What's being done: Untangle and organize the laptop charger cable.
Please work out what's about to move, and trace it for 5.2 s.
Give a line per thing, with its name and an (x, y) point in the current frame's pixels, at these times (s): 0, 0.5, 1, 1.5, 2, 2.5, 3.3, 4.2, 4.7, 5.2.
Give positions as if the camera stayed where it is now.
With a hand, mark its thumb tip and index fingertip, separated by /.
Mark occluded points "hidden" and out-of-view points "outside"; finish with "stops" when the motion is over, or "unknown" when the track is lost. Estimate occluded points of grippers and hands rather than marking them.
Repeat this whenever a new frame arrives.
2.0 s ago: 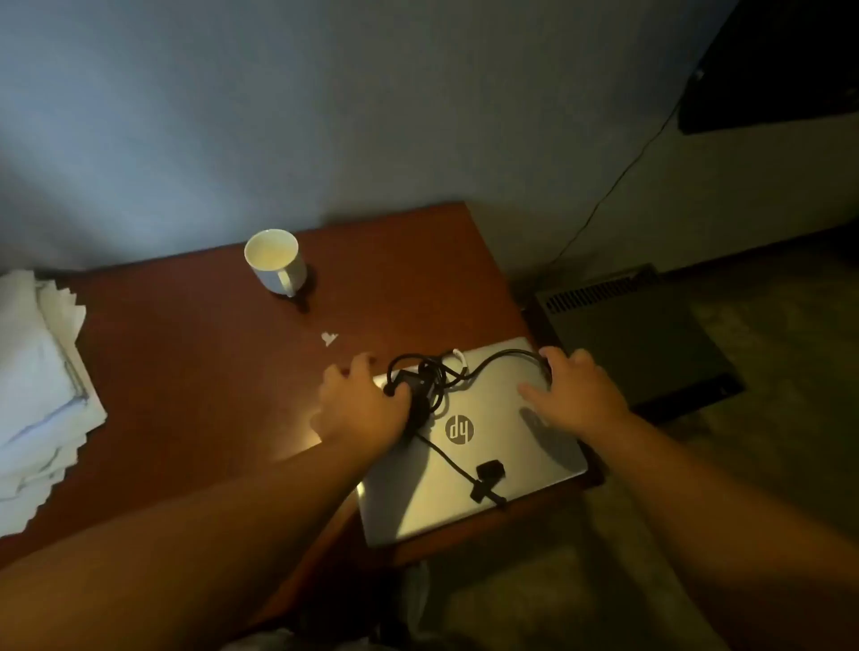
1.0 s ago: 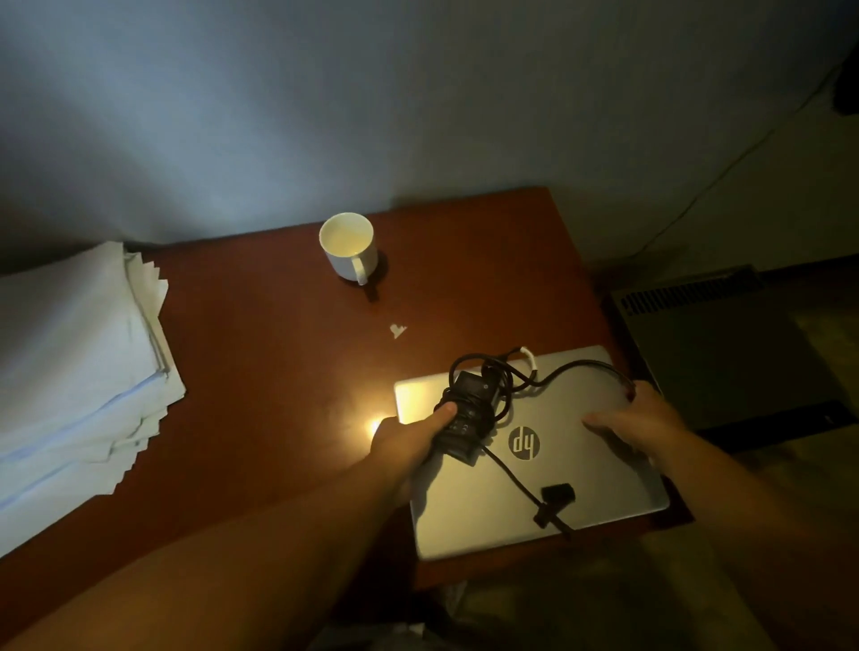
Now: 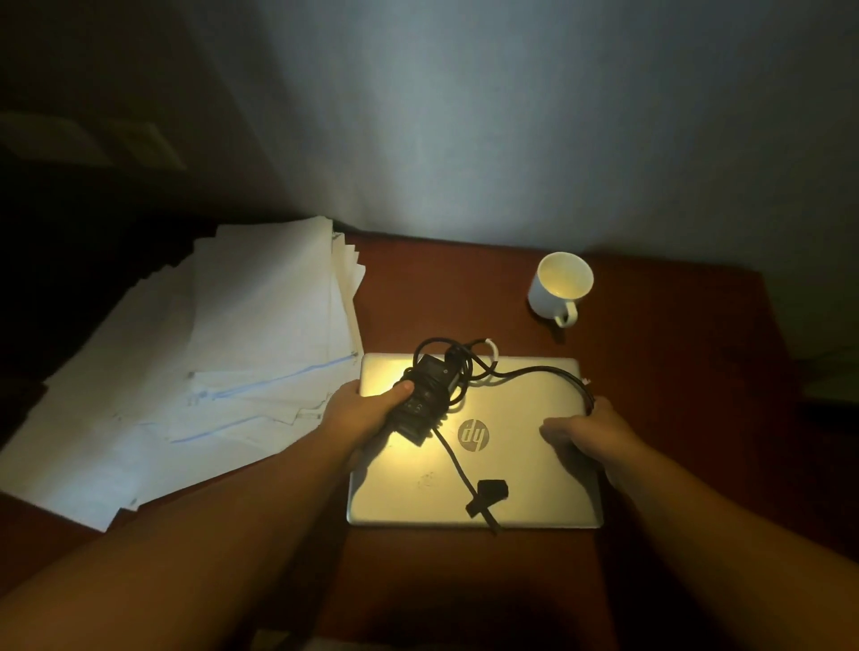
silver HP laptop: (474, 439) (463, 450) stops
black laptop charger with cable: (423, 397) (418, 408) (434, 389) (434, 389) (439, 384) (404, 413) (322, 462) (310, 521) (326, 525) (320, 499)
left hand: (409, 386)/(400, 390) (411, 386)/(380, 407) (434, 407)/(414, 360) (451, 405)/(426, 342) (464, 405)/(442, 335) (405, 440)/(416, 388) (349, 495)/(352, 424) (342, 499)/(359, 445) (365, 514)/(370, 453) (323, 538)/(351, 469)
right hand: (544, 430)/(585, 409) (535, 445)/(572, 422) (533, 436)/(563, 376) (474, 409)/(481, 347) (443, 400)/(450, 339) (456, 397)/(433, 389) (419, 419)/(398, 393) (338, 513)/(342, 459) (365, 446)/(349, 407) (436, 409)/(410, 385)

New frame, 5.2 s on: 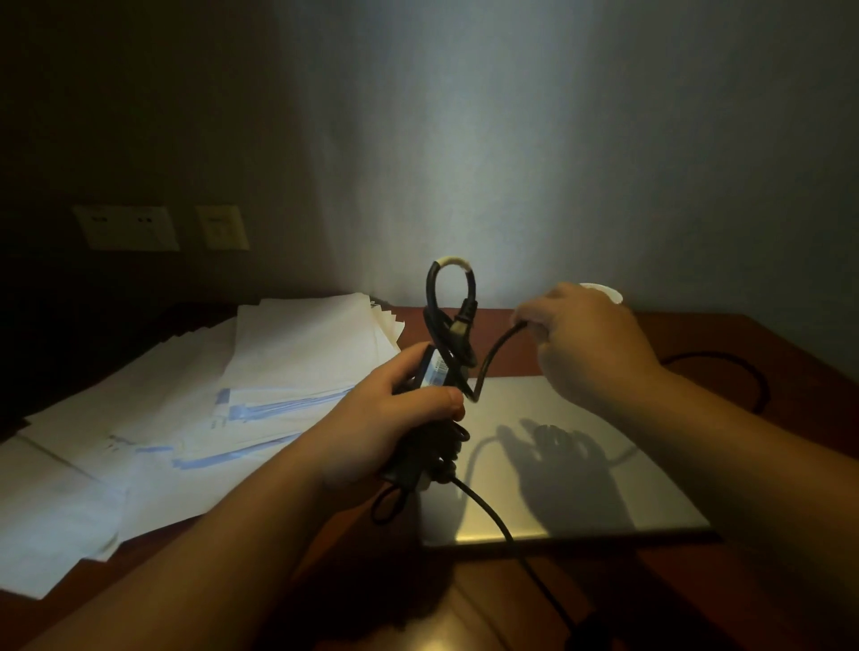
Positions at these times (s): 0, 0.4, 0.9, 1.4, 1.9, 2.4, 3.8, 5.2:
black laptop charger with cable: (427, 423) (422, 412) (421, 403) (447, 410) (441, 413) (415, 398) (365, 400) (558, 454)
left hand: (462, 404)/(467, 367) (447, 381)/(455, 350) (454, 372)/(449, 358) (489, 408)/(478, 350) (478, 398)/(463, 348) (438, 369)/(456, 367) (419, 381)/(404, 352) (575, 492)/(579, 426)
right hand: (538, 327)/(505, 312) (443, 392)/(437, 356) (473, 355)/(472, 371) (551, 245)/(531, 197) (538, 320)/(505, 290) (452, 355)/(432, 301) (502, 249)/(495, 238) (722, 366)/(714, 305)

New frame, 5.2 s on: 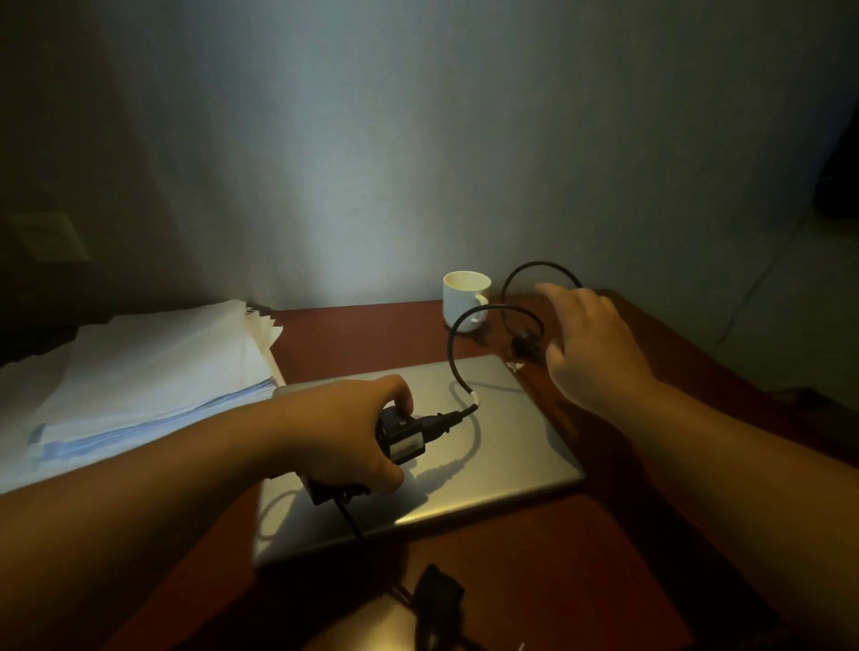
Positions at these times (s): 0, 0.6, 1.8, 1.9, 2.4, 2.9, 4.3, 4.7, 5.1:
black laptop charger with cable: (389, 443) (403, 429) (330, 426) (304, 428) (174, 418) (135, 429) (234, 392) (276, 374) (278, 344)
left hand: (407, 478)/(417, 411) (427, 457)/(429, 397) (349, 467)/(350, 388) (324, 469)/(324, 390) (201, 432)/(171, 377) (122, 404)/(75, 386) (211, 342)/(182, 362) (245, 323)/(276, 344) (262, 314)/(283, 328)
right hand: (552, 337)/(541, 281) (558, 362)/(542, 333) (544, 167)/(537, 178) (510, 152)/(504, 162) (320, 141)/(303, 149) (232, 239)/(222, 238) (223, 355)/(230, 330) (272, 384)/(261, 346) (308, 309)/(300, 284)

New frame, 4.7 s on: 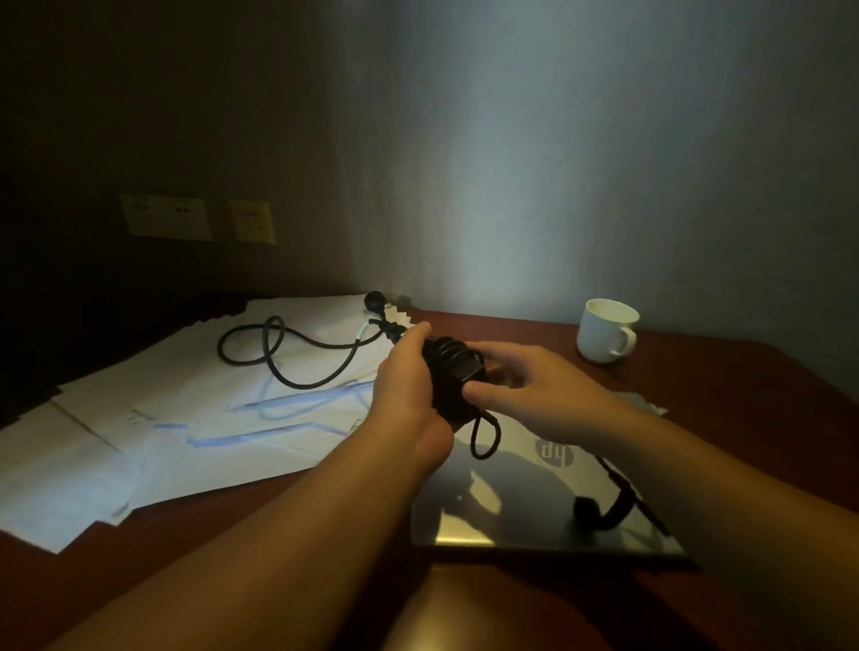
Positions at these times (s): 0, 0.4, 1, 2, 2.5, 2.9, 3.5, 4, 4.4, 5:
black laptop charger with cable: (452, 376) (462, 349) (449, 345) (451, 344) (448, 337) (464, 329) (450, 351) (451, 339) (445, 331) (454, 346)
left hand: (434, 325)/(446, 347) (452, 319)/(457, 333) (452, 327)/(415, 327) (442, 322)/(443, 331) (440, 312)/(445, 323) (463, 310)/(450, 316) (452, 330)/(432, 338) (445, 315)/(441, 329) (440, 313)/(431, 321) (456, 337)/(436, 324)
right hand: (457, 386)/(446, 348) (512, 324)/(492, 298) (494, 363)/(516, 307) (492, 391)/(479, 356) (444, 385)/(433, 389) (468, 381)/(463, 399) (572, 356)/(567, 329) (498, 409)/(489, 356) (455, 407)/(449, 387) (525, 304)/(529, 282)

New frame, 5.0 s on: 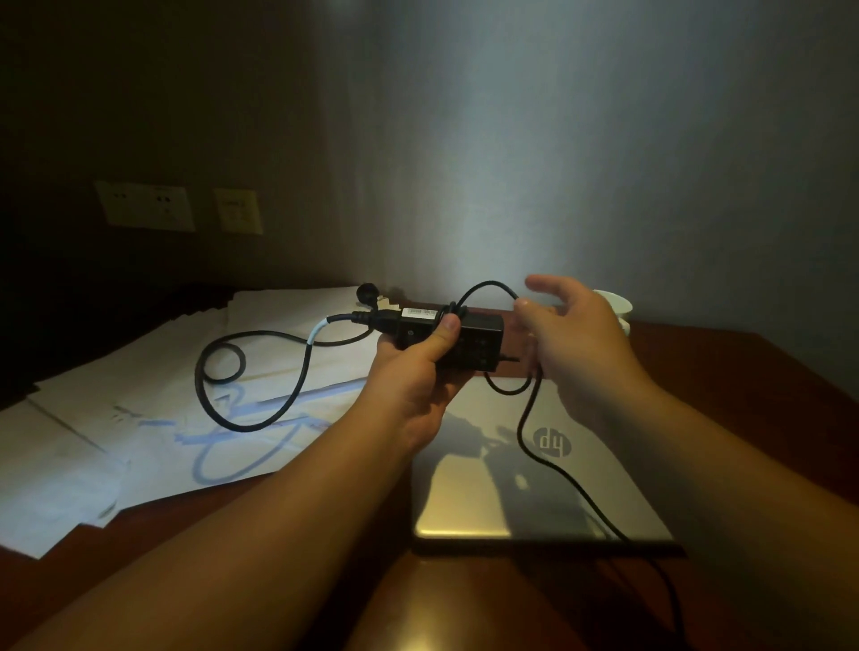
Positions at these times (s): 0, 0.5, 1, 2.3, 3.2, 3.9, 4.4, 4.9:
black laptop charger with cable: (454, 337) (451, 333) (454, 344) (450, 342) (447, 321) (450, 340) (449, 333) (445, 318)
left hand: (456, 327)/(434, 315) (449, 311)/(441, 313) (452, 305)/(436, 329) (447, 323)/(443, 325) (441, 299)/(429, 310) (446, 323)/(439, 325) (431, 313)/(432, 326) (429, 301)/(425, 308)
right hand: (526, 293)/(530, 271) (557, 332)/(529, 309) (551, 368)/(516, 335) (525, 298)/(516, 332) (444, 416)/(442, 373) (550, 286)/(527, 273) (574, 342)/(533, 313) (503, 436)/(482, 429)

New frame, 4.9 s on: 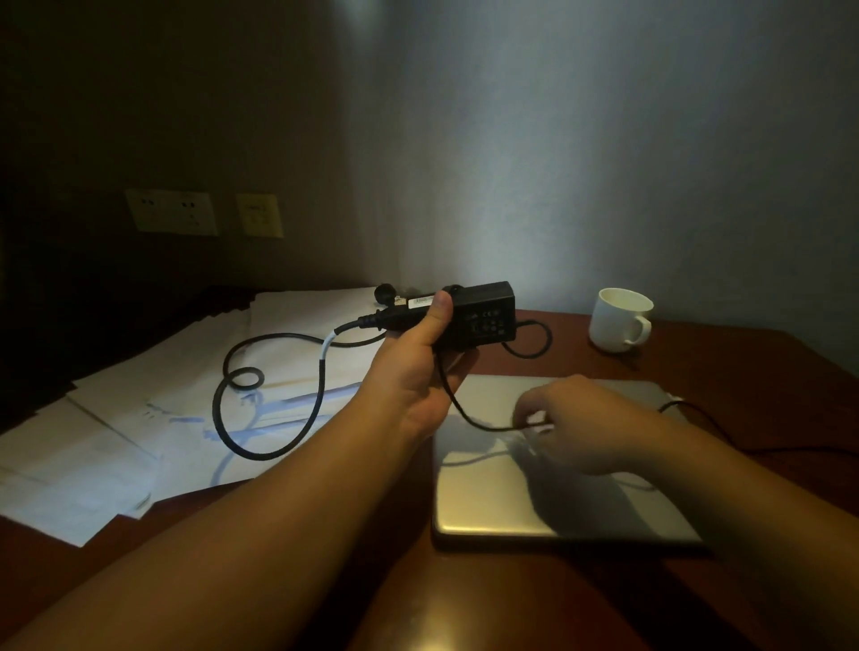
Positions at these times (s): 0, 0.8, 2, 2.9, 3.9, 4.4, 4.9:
black laptop charger with cable: (464, 317) (472, 330) (465, 323) (466, 314) (483, 303) (511, 279) (513, 318)
left hand: (449, 299)/(444, 307) (455, 318)/(462, 321) (453, 314)/(445, 307) (447, 291)/(446, 289) (477, 277)/(461, 300) (497, 259)/(491, 281) (506, 296)/(501, 313)
right hand: (523, 434)/(502, 427) (532, 280)/(519, 324) (464, 349)/(451, 374) (591, 427)/(562, 407) (593, 350)/(579, 387) (651, 326)/(640, 352) (625, 352)/(635, 362)

